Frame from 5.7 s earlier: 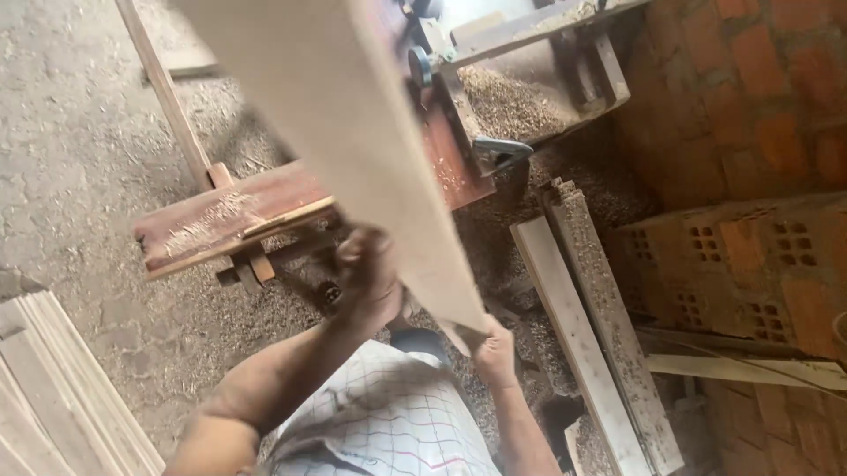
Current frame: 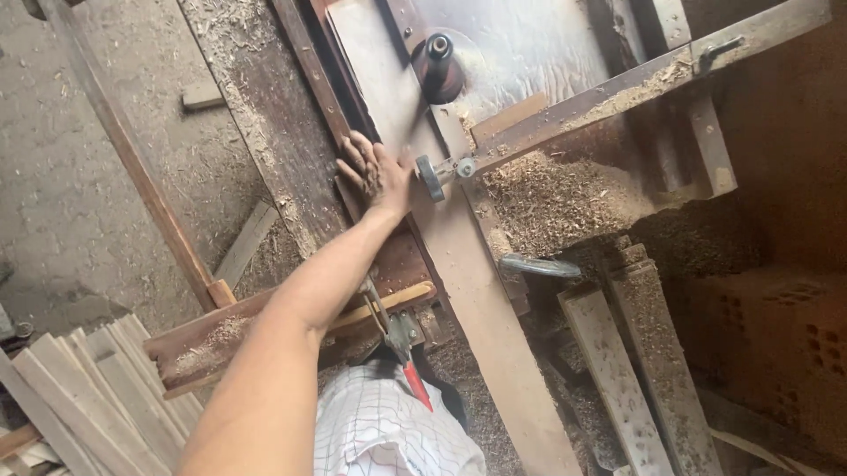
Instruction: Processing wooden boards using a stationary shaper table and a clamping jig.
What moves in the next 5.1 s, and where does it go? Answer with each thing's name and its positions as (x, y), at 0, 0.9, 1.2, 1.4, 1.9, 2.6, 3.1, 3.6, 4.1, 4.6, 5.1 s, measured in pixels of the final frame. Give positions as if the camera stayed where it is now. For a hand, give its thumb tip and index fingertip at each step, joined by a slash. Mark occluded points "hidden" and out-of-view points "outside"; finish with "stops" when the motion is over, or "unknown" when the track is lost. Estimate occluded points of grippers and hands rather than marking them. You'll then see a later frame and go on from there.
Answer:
long pale wooden board: (443, 238) (407, 160) (393, 125) (392, 97) (377, 101) (379, 94) (398, 104) (398, 92) (379, 73) (372, 73) (377, 53)
left hand: (413, 146)/(375, 145) (356, 52)/(326, 53) (332, 5)/outside outside (338, 33)/(299, 43) (375, 107)/(365, 114) (354, 50)/(342, 58) unknown

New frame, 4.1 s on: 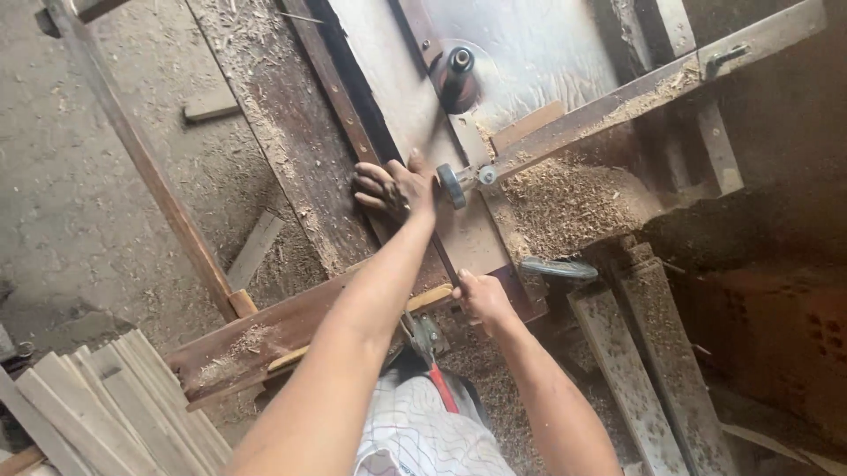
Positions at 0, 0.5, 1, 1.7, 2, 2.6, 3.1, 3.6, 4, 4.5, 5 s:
long pale wooden board: (394, 86) (389, 86) (393, 67) (374, 54) (373, 46) (382, 52) (379, 53) (367, 33) (401, 41) (314, 9) (340, 144)
left hand: (413, 149)/(391, 165) (405, 131)/(393, 144) (395, 94)/(385, 107) (374, 71)/(363, 84) (366, 58)/(359, 72) (414, 115)/(392, 130) (400, 103)/(382, 109) (385, 77)/(378, 84) unknown
right hand: (464, 272)/(458, 297) (455, 259)/(450, 287) (449, 235)/(444, 261) (424, 227)/(427, 220) (423, 209)/(430, 214) (413, 202)/(426, 207) (430, 183)/(421, 194) (412, 151)/(409, 177) (391, 95)/(381, 126) (479, 340)/(473, 345) (452, 338)/(447, 315)

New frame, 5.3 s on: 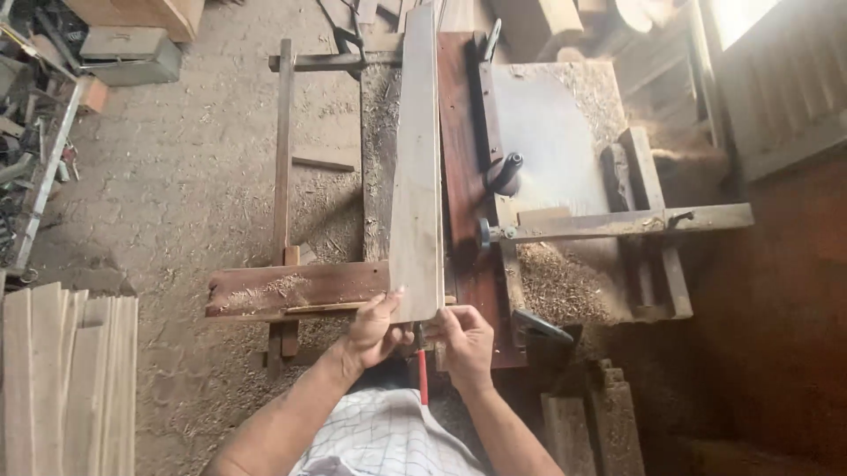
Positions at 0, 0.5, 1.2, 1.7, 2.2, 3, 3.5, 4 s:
long pale wooden board: (418, 172) (398, 188) (370, 186) (377, 120) hidden hidden hidden hidden
left hand: (398, 284)/(418, 295) (387, 299)/(400, 314) (376, 310)/(386, 313) (375, 238)/(365, 228) (405, 261)/(394, 250) (410, 280)/(396, 275) (255, 422)/(264, 400) (349, 427)/(333, 427)
right hand: (443, 313)/(440, 315) (429, 318)/(427, 319) (413, 331)/(414, 337) (467, 386)/(468, 388) outside outside outside outside

